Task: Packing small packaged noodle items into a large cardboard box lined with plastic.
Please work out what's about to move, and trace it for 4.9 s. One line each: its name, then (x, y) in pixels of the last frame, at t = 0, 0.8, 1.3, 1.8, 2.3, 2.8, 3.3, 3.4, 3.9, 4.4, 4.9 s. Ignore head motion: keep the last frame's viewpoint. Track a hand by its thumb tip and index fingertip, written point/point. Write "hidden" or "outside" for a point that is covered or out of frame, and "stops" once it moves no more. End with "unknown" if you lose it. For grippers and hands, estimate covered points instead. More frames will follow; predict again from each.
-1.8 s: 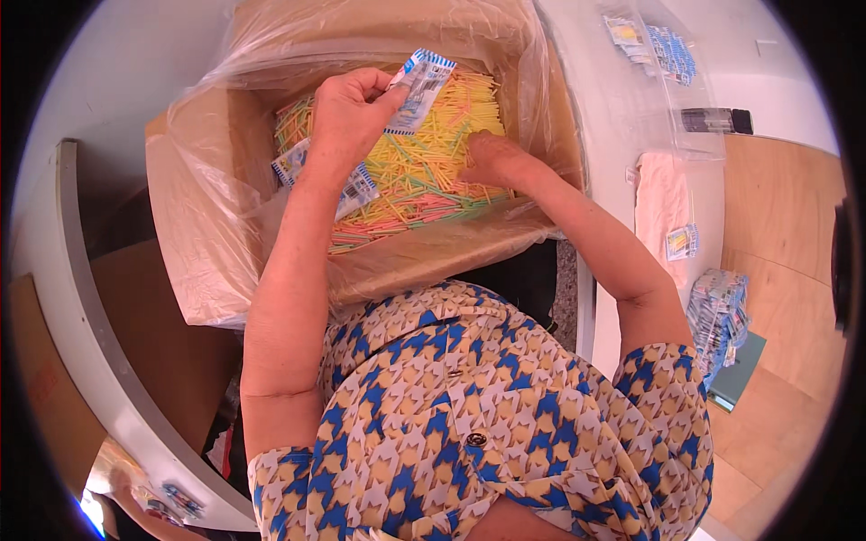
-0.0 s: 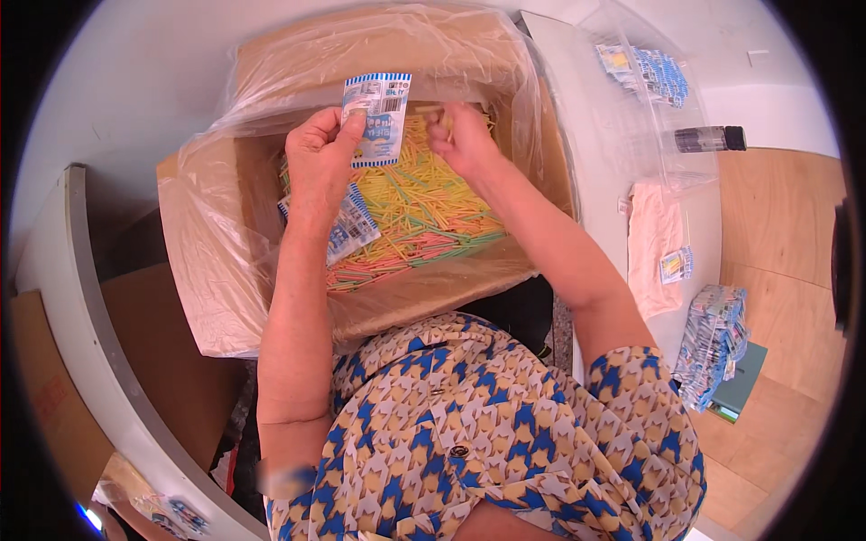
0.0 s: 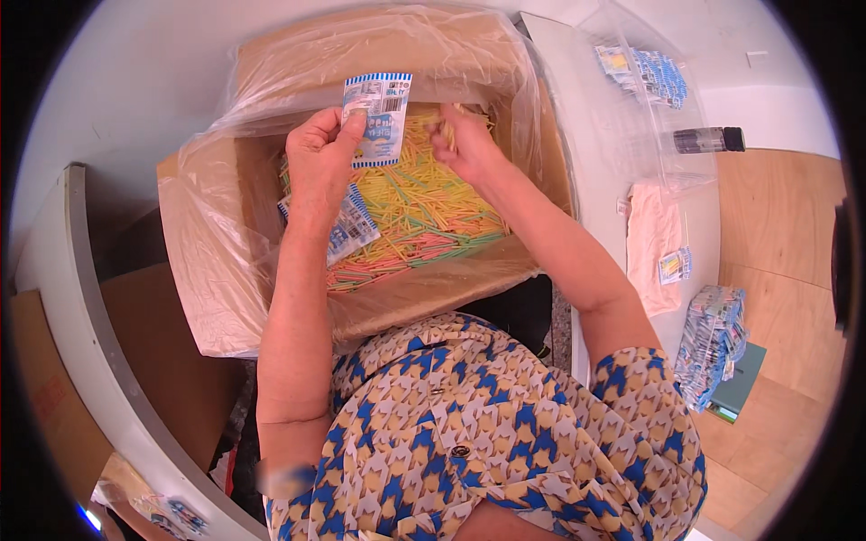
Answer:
blue and white plastic pouch: (376, 119) (438, 194) (440, 187) (435, 175) (435, 160) (441, 174) (521, 178) (626, 191) (664, 269) (670, 272) (670, 272)
bunch of yellow noodle sticks: (453, 119) (454, 112) (454, 140) (500, 148) (508, 145) (465, 152) (513, 185) (617, 193) hidden hidden hidden
left hand: (363, 115)/(371, 116) (434, 192)/(435, 193) (427, 179)/(429, 184) (426, 170)/(431, 174) (422, 176)/(424, 171) (429, 181)/(432, 175) (392, 183)/(388, 177) (348, 181)/(339, 173) (321, 195)/(322, 143) (321, 206)/(307, 173) (315, 192)/(314, 175)
right hand: (437, 101)/(441, 109) (442, 95)/(440, 127) (440, 137)/(430, 153) (508, 94)/(500, 125) (493, 97)/(496, 127) (435, 138)/(444, 147) (540, 173)/(540, 154) (639, 189)/(640, 173) (685, 261)/(697, 257) (641, 198)/(650, 183) (457, 198)/(451, 183)

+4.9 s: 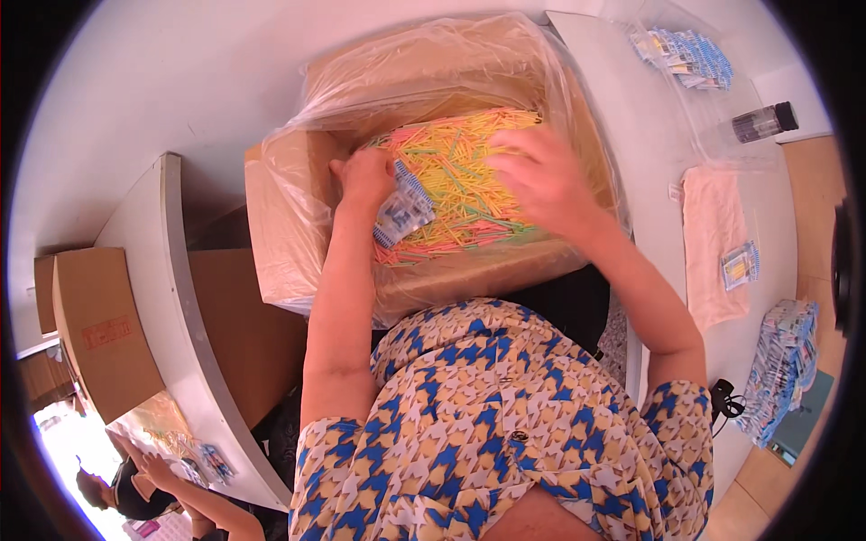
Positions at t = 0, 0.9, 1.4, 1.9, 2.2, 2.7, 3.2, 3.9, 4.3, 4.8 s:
blue and white plastic pouch: (403, 203) (414, 206) (437, 146) (418, 115) (405, 112) (440, 127) (491, 182) (405, 206) (391, 205) (391, 205)
bunch of yellow noodle sticks: hidden hidden hidden hidden (485, 156) (513, 156) (502, 120) (530, 119) (484, 146) (511, 149)
left hand: (385, 187)/(385, 171) (401, 203)/(398, 188) (436, 142)/(441, 142) (415, 111)/(421, 111) (405, 110)/(411, 109) (426, 124)/(430, 122) (495, 186)/(494, 184) (415, 200)/(397, 186) (471, 128)/(492, 138) (427, 118)/(449, 124)
right hand: (506, 178)/(498, 162) (463, 174)/(468, 159) (464, 147)/(468, 145) (489, 181)/(486, 173) (496, 165)/(499, 161) (513, 163)/(520, 169) (497, 128)/(493, 130) (519, 120)/(514, 119) (481, 156)/(476, 158) (496, 158)/(487, 155)

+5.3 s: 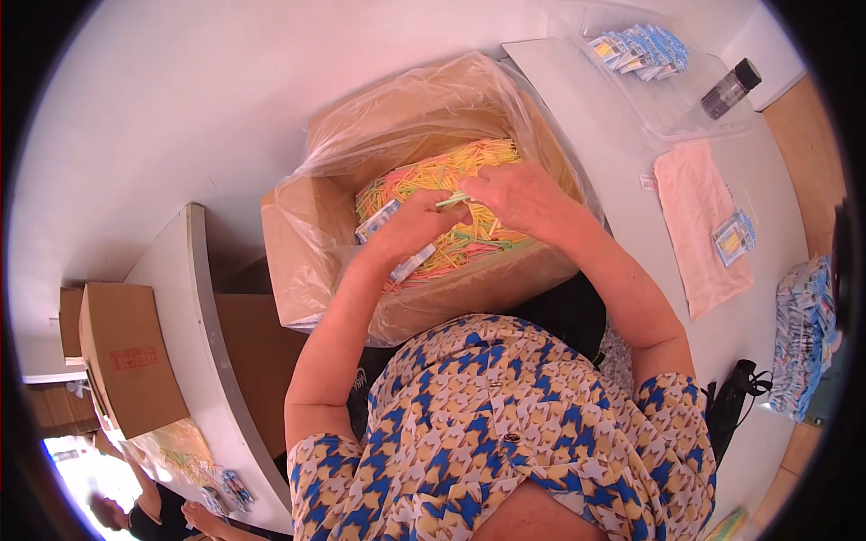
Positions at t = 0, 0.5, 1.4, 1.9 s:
bunch of yellow noodle sticks: (457, 197) (468, 188) (427, 175) (452, 182)
left hand: (466, 211)/(468, 217) (466, 190)/(473, 172) (419, 157)/(440, 161) (473, 174)/(472, 182)
right hand: (483, 196)/(474, 189) (466, 199)/(470, 199) (465, 211)/(475, 220) (475, 153)/(480, 172)

